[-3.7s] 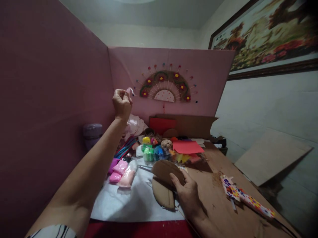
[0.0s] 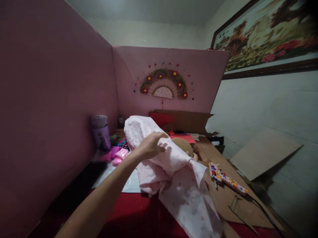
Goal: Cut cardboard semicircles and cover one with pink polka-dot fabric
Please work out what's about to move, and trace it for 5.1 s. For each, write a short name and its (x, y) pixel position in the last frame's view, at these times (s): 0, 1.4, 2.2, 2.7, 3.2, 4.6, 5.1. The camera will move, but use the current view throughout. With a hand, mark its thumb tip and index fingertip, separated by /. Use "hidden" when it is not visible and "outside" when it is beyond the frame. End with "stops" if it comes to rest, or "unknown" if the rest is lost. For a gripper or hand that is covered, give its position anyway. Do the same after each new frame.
pink polka-dot fabric: (164, 165) (142, 145) (135, 134) (140, 135) (139, 138) (149, 124) (143, 116)
brown cardboard semicircle: hidden (178, 150) (181, 148) (185, 147) (186, 148) (180, 162) (180, 162)
left hand: (164, 150)/(169, 141) (144, 127)/(145, 126) (159, 142)/(156, 134) (140, 145)/(140, 150) (129, 148)/(131, 151) (116, 126)/(119, 124) (90, 103)/(97, 99)

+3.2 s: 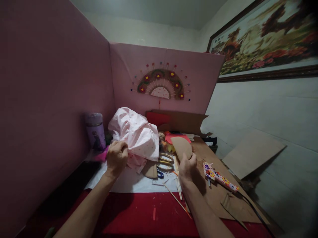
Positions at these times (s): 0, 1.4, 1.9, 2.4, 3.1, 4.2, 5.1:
pink polka-dot fabric: (135, 138) (147, 123) (141, 115) (137, 158) (131, 163) (138, 163) (147, 155)
brown cardboard semicircle: (182, 148) (176, 162) (176, 162) (176, 162) (176, 162) (176, 162) hidden
left hand: (125, 147)/(127, 151) (111, 125)/(114, 123) (85, 99)/(93, 96) unknown
right hand: (185, 153)/(188, 150) (195, 108)/(197, 108) (209, 98)/(213, 97) (186, 187)/(186, 190) outside (174, 180)/(175, 190) (188, 166)/(189, 163)

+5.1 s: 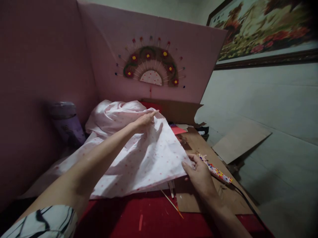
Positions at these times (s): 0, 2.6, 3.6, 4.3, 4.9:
pink polka-dot fabric: (134, 151) (121, 147) stops
left hand: (154, 121)/(158, 111) (108, 161)/(100, 166) (145, 183)/(151, 177) (152, 193)/(156, 180) (149, 181)/(152, 165)
right hand: (180, 162)/(182, 158) (175, 161)/(172, 161) (181, 171)/(182, 168) (177, 158)/(169, 154) (174, 152)/(179, 151)

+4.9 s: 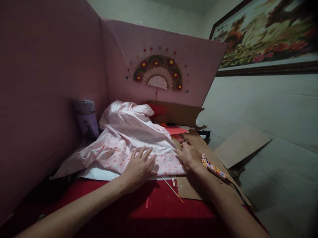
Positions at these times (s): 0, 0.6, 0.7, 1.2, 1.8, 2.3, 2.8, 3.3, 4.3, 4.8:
pink polka-dot fabric: (128, 141) (129, 140) (130, 140) (129, 139) (128, 139) (128, 140) (127, 139) (127, 139) (124, 135) (122, 134)
brown cardboard semicircle: hidden hidden hidden hidden (173, 147) (185, 135) (165, 159) (160, 159) hidden hidden
left hand: (154, 170)/(157, 157) (165, 161)/(169, 160) (166, 163)/(168, 166) (177, 173)/(171, 159) (149, 148)/(149, 145) (165, 153)/(166, 150) (159, 151)/(158, 150) (151, 151)/(153, 151) (142, 141)/(146, 132) (128, 129)/(126, 127)
right hand: (176, 149)/(180, 148) (177, 152)/(179, 151) (178, 151)/(178, 153) (171, 146)/(170, 148) (177, 149)/(179, 147) (196, 135)/(194, 137) (172, 152)/(170, 155) (181, 151)/(180, 153) (174, 137)/(171, 140) (156, 161)/(153, 161)

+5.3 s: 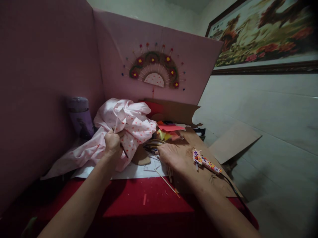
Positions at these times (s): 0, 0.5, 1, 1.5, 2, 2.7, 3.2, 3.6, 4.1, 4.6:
pink polka-dot fabric: (119, 131) (121, 136) (123, 138) (122, 138) (122, 137) stops
brown cardboard semicircle: hidden hidden (159, 161) (158, 160) (155, 163) (152, 163) stops
blue utility knife: (155, 151) (180, 149) (188, 152) stops
left hand: (128, 128)/(124, 126) (154, 151)/(160, 143) (153, 165)/(155, 155) (149, 168)/(152, 151) (146, 170)/(149, 162) (139, 151)/(140, 152) stops
right hand: (161, 153)/(159, 155) (182, 151)/(184, 153) (178, 158)/(181, 159) (174, 163)/(173, 164) (173, 159)/(171, 162) (168, 157)/(167, 158) (168, 154)/(168, 156) stops

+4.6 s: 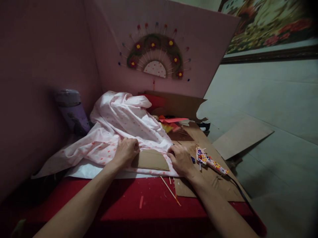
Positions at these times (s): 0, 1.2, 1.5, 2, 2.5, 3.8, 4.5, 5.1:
left hand: (137, 147)/(138, 149) (150, 157)/(147, 154) (150, 160)/(147, 152) (150, 154)/(147, 151) (144, 151)/(145, 152) (140, 149)/(143, 148) (139, 149)/(143, 148) (146, 147)/(147, 146)
right hand: (169, 153)/(169, 155) (161, 161)/(161, 154) (177, 142)/(174, 145) (183, 138)/(181, 143) (171, 153)/(171, 155) (186, 150)/(181, 145) (183, 170)/(180, 169) (186, 171)/(181, 166)

